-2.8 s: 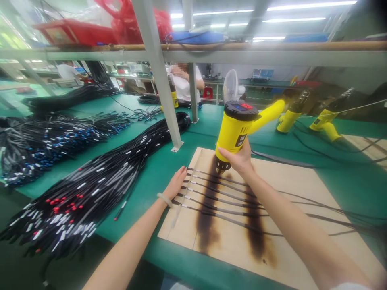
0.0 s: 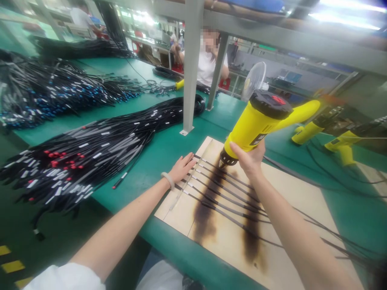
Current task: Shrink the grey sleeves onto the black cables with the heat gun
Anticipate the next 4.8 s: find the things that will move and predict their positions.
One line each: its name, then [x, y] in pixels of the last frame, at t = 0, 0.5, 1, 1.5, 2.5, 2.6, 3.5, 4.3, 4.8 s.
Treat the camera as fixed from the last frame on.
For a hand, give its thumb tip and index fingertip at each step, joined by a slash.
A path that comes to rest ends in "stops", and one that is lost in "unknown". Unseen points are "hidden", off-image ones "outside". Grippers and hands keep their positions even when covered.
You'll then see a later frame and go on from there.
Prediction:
yellow heat gun: [253, 126] [251, 126] [252, 127] [256, 129] [261, 132] [260, 131] [256, 131] [256, 131] [260, 128]
right hand: [230, 145]/[248, 131] [229, 145]/[247, 131] [229, 146]/[247, 131] [233, 147]/[251, 134] [235, 153]/[252, 139] [235, 152]/[251, 138] [231, 151]/[248, 135] [231, 152]/[249, 135] [235, 148]/[253, 134]

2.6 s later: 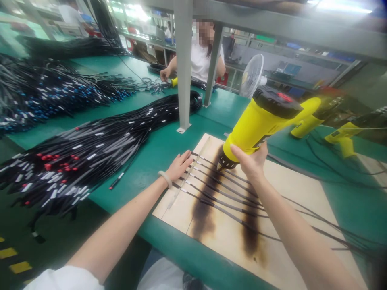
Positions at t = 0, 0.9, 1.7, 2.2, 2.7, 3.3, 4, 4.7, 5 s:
yellow heat gun: [256, 126] [252, 126] [252, 126] [256, 123] [266, 133] [265, 135] [262, 130] stops
right hand: [230, 148]/[247, 133] [227, 147]/[244, 130] [226, 148]/[245, 130] [231, 144]/[249, 129] [235, 156]/[252, 140] [233, 161]/[248, 146] [229, 156]/[243, 143] stops

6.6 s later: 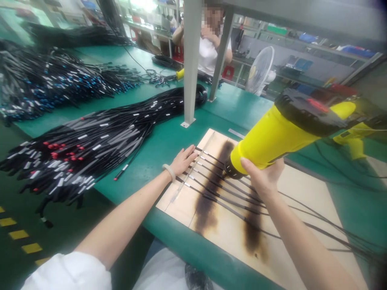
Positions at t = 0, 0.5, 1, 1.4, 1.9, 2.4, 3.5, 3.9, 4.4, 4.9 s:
yellow heat gun: [281, 132] [289, 145] [282, 140] [278, 138] [276, 135] [274, 134] [272, 135] [282, 140] [289, 144] [278, 136]
left hand: [196, 153]/[195, 146] [188, 157]/[185, 147] [185, 171]/[186, 158] stops
right hand: [239, 160]/[255, 146] [243, 171]/[257, 158] [239, 167]/[251, 155] [236, 165]/[248, 156] [234, 165]/[245, 153] [231, 164]/[242, 155] [229, 168]/[240, 161] [235, 169]/[246, 159] [239, 173]/[251, 159] [233, 167]/[244, 159]

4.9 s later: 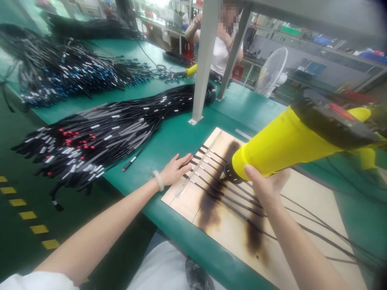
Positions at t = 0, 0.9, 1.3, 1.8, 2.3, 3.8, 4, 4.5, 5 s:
yellow heat gun: [292, 137] [291, 137] [292, 136] [285, 126] [287, 120] [305, 157] [300, 156] [297, 150] [295, 148]
left hand: [192, 165]/[193, 155] [193, 166]/[192, 155] [192, 167]/[192, 155] [192, 167]/[193, 156] [192, 167]/[193, 156] [183, 179]/[186, 165] stops
right hand: [242, 165]/[253, 158] [242, 164]/[255, 152] [241, 163]/[255, 152] [243, 150]/[260, 138] [246, 144]/[265, 131] [248, 184]/[262, 171] [247, 184]/[260, 170] [244, 177]/[255, 167] [243, 179]/[255, 166]

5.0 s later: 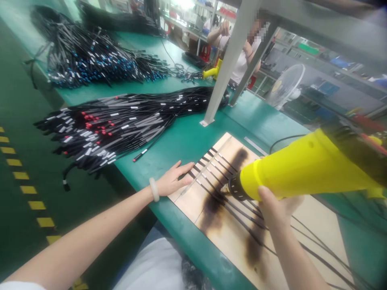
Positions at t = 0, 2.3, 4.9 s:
yellow heat gun: [312, 163] [300, 200] [297, 191]
right hand: [254, 186]/[267, 175] [259, 221]/[270, 198] [263, 213]/[272, 197]

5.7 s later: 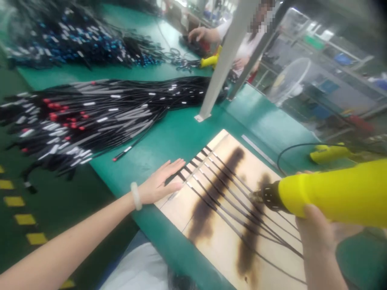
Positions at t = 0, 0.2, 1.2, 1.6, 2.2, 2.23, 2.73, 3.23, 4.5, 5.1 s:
yellow heat gun: [306, 187] [313, 186] [349, 176] [358, 179] [358, 179] [358, 179] [358, 180] [357, 182] hidden [372, 198]
left hand: [183, 185]/[188, 163] [182, 183]/[186, 161] [179, 173]/[182, 156] [181, 174]/[183, 156] [184, 175]/[184, 156] [184, 175]/[184, 156] [183, 174]/[184, 156] [181, 173]/[183, 156] [180, 172]/[184, 156] [184, 173]/[185, 156]

